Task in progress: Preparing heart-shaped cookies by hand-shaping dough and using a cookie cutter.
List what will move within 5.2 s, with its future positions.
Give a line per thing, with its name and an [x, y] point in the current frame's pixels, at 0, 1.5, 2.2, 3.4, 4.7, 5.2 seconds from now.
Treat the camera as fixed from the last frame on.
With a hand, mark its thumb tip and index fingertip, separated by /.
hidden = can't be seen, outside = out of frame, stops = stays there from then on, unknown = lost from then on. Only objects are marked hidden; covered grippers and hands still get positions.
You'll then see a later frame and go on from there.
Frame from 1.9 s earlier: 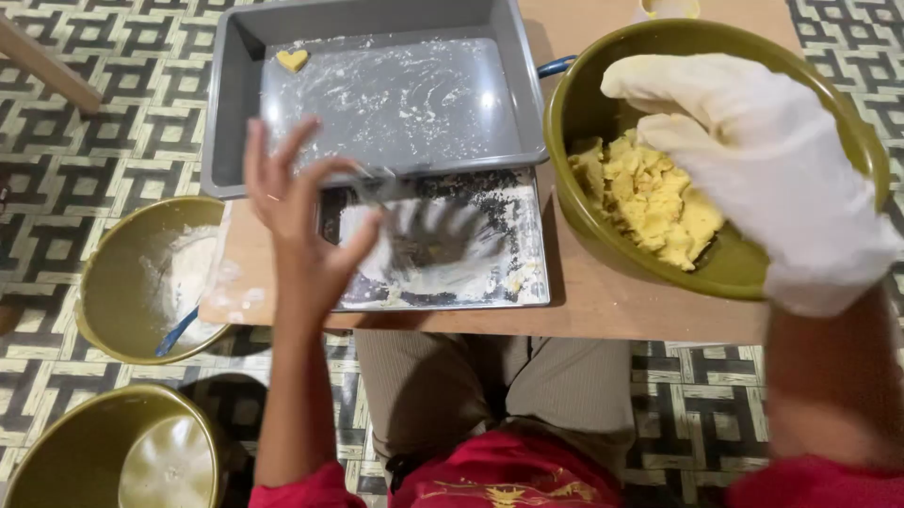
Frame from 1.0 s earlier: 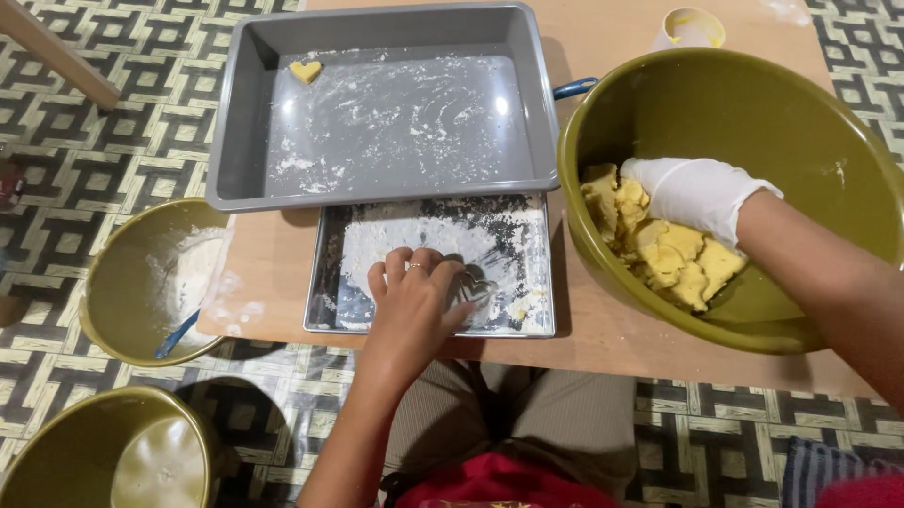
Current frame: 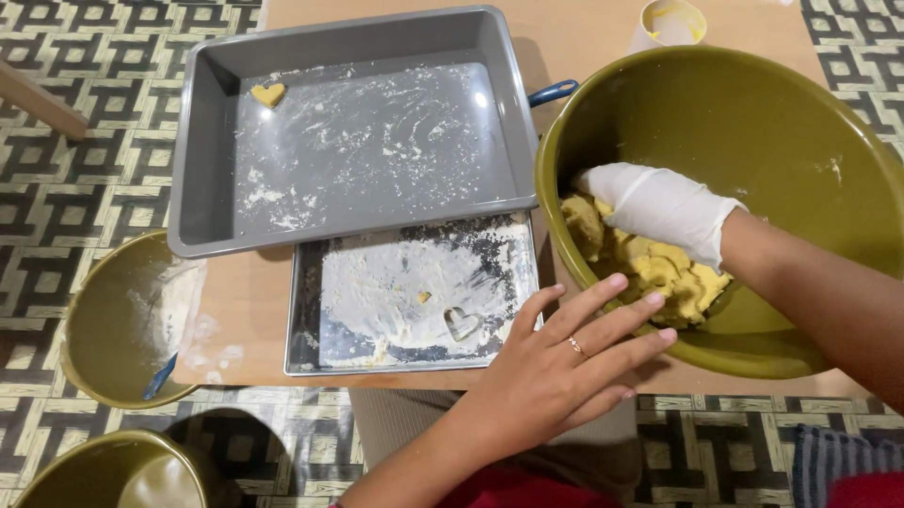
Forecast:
left hand: [628, 383]/[667, 334] [639, 363]/[666, 330] [643, 359]/[671, 328] [638, 347]/[666, 325] [646, 331]/[666, 320] [638, 323]/[661, 315]
right hand: [586, 196]/[593, 209] [619, 186]/[638, 156] [604, 199]/[618, 214] [589, 169]/[617, 182] [615, 195]/[592, 160] [637, 232]/[620, 214]

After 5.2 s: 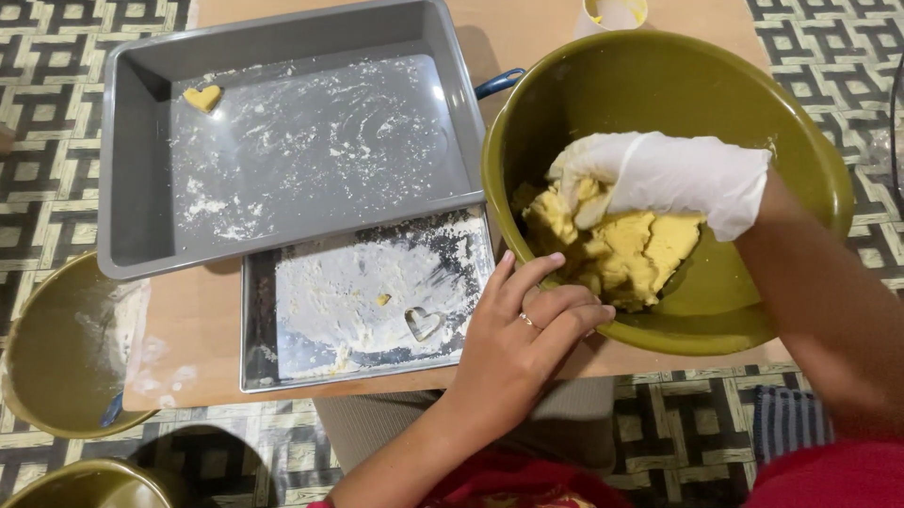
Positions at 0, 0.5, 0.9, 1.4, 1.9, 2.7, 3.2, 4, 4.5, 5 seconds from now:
small lump of yellow dough: [585, 190] [605, 159] [558, 177] [575, 178] [586, 173] [566, 152] [591, 161] [618, 122] [757, 75] [607, 137]
left hand: [581, 319]/[602, 309] [586, 324]/[602, 314] [585, 321]/[602, 312] [590, 324]/[603, 314] [586, 328]/[605, 315] [592, 329]/[604, 317] stops
right hand: [585, 224]/[569, 207] [595, 186]/[575, 162] [559, 187]/[558, 180] [568, 204]/[541, 167] [580, 212]/[550, 179] [569, 157]/[537, 152] [602, 183]/[565, 175] [607, 143]/[583, 125] [727, 30]/outside [593, 156]/[564, 147]

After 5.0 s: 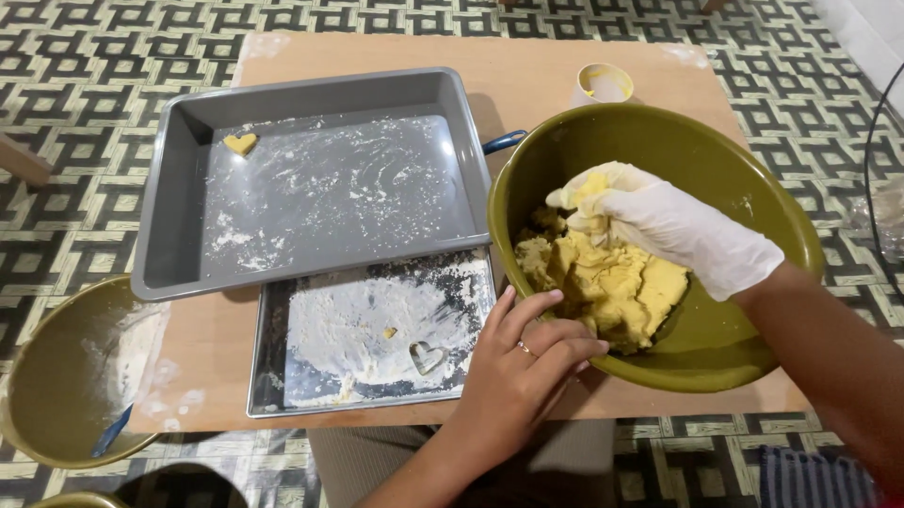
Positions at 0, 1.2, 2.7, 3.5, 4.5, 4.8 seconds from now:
small lump of yellow dough: [593, 188] [601, 198] [611, 206] [621, 181] [620, 169] [625, 181]
right hand: [581, 204]/[556, 196] [590, 161]/[573, 191] [578, 170]/[574, 176] [611, 142]/[606, 150] [632, 131]/[645, 185] [601, 147]/[606, 153]

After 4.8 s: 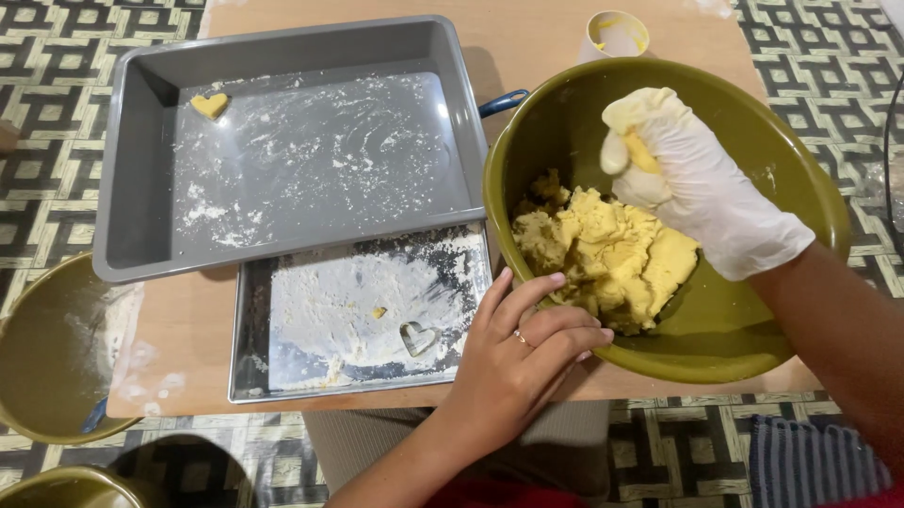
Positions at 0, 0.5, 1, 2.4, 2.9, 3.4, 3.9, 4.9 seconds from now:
small lump of yellow dough: [640, 151] [761, 100] [797, 232] [721, 239] [827, 269] [740, 234] [837, 267] [782, 265]
left hand: [585, 346]/[602, 336] [584, 359]/[598, 344] [573, 360]/[589, 347] stops
right hand: [613, 111]/[619, 118] [742, 98]/[749, 85] [770, 215]/[818, 241] [763, 226]/[736, 201] [864, 248]/[845, 270] [745, 246]/[764, 180] [888, 251]/[819, 239] [843, 223]/[792, 164]

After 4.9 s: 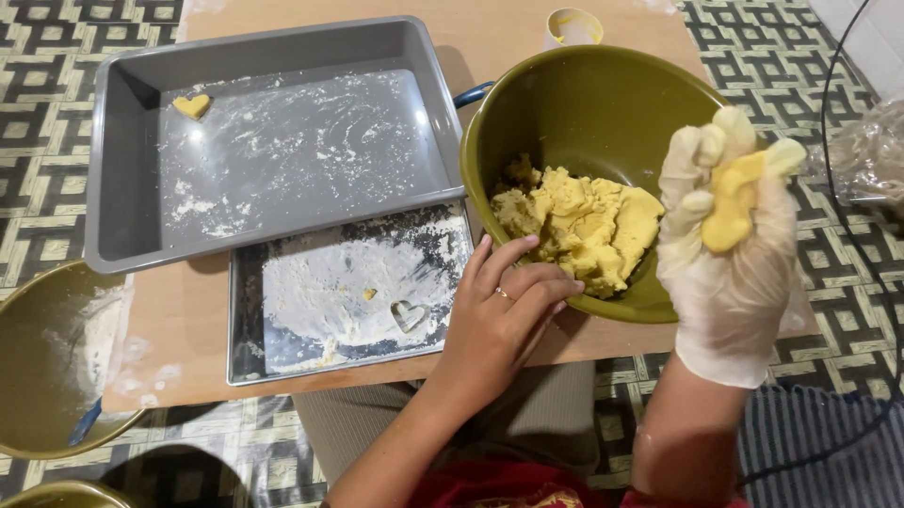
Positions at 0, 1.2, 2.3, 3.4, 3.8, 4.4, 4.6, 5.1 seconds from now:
small lump of yellow dough: [732, 199] [711, 225] [412, 314] [441, 262] [403, 259] [408, 249] [433, 264] [423, 255]
left hand: [562, 299]/[574, 288] [561, 302]/[575, 288] [301, 368]/[289, 356] [241, 357]/[253, 331] [237, 355]/[254, 330] [235, 358]/[254, 330] [236, 356]/[255, 330] [240, 352]/[247, 329]
right hand: [775, 157]/[733, 114] [793, 182]/[773, 121] [419, 297]/[395, 287] [452, 236]/[447, 265] [423, 242]/[413, 272] [400, 256]/[396, 228] [429, 244]/[424, 232] [415, 252]/[412, 221]

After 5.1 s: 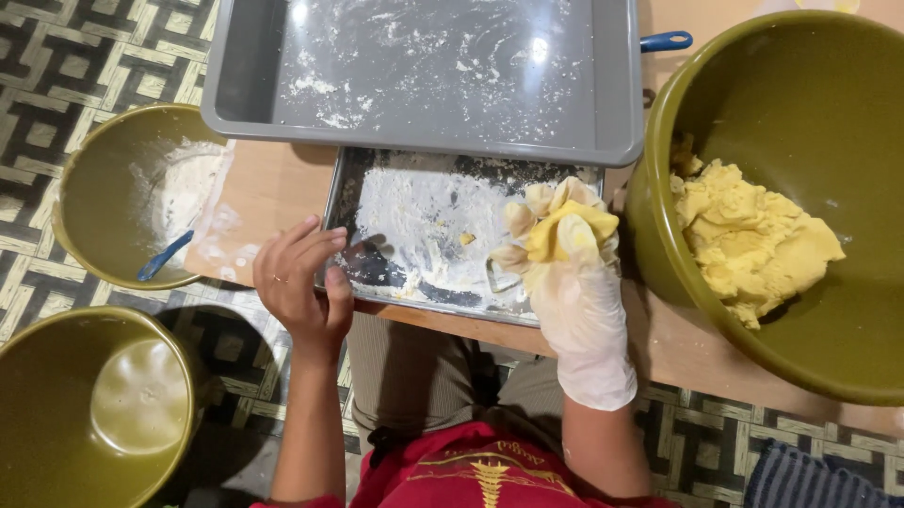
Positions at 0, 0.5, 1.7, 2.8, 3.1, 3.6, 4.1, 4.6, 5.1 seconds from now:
small lump of yellow dough: [568, 230] [593, 228] [588, 212] [570, 226] [565, 248] [560, 228] [547, 231] [541, 224] [544, 244]
left hand: [336, 269]/[345, 245] [552, 292]/[551, 288] [547, 305]/[547, 294] [568, 331]/[570, 324] [446, 292]/[431, 266] [233, 227]/[216, 215] [229, 231]/[221, 215] [237, 227]/[219, 212] [238, 227]/[219, 212]
right hand: [560, 224]/[568, 186] [594, 243]/[586, 193] [637, 221]/[620, 165] [634, 229]/[581, 171] [619, 233]/[569, 194] [638, 218]/[548, 202] [604, 221]/[542, 165] [558, 227]/[548, 167] [596, 226]/[549, 207]

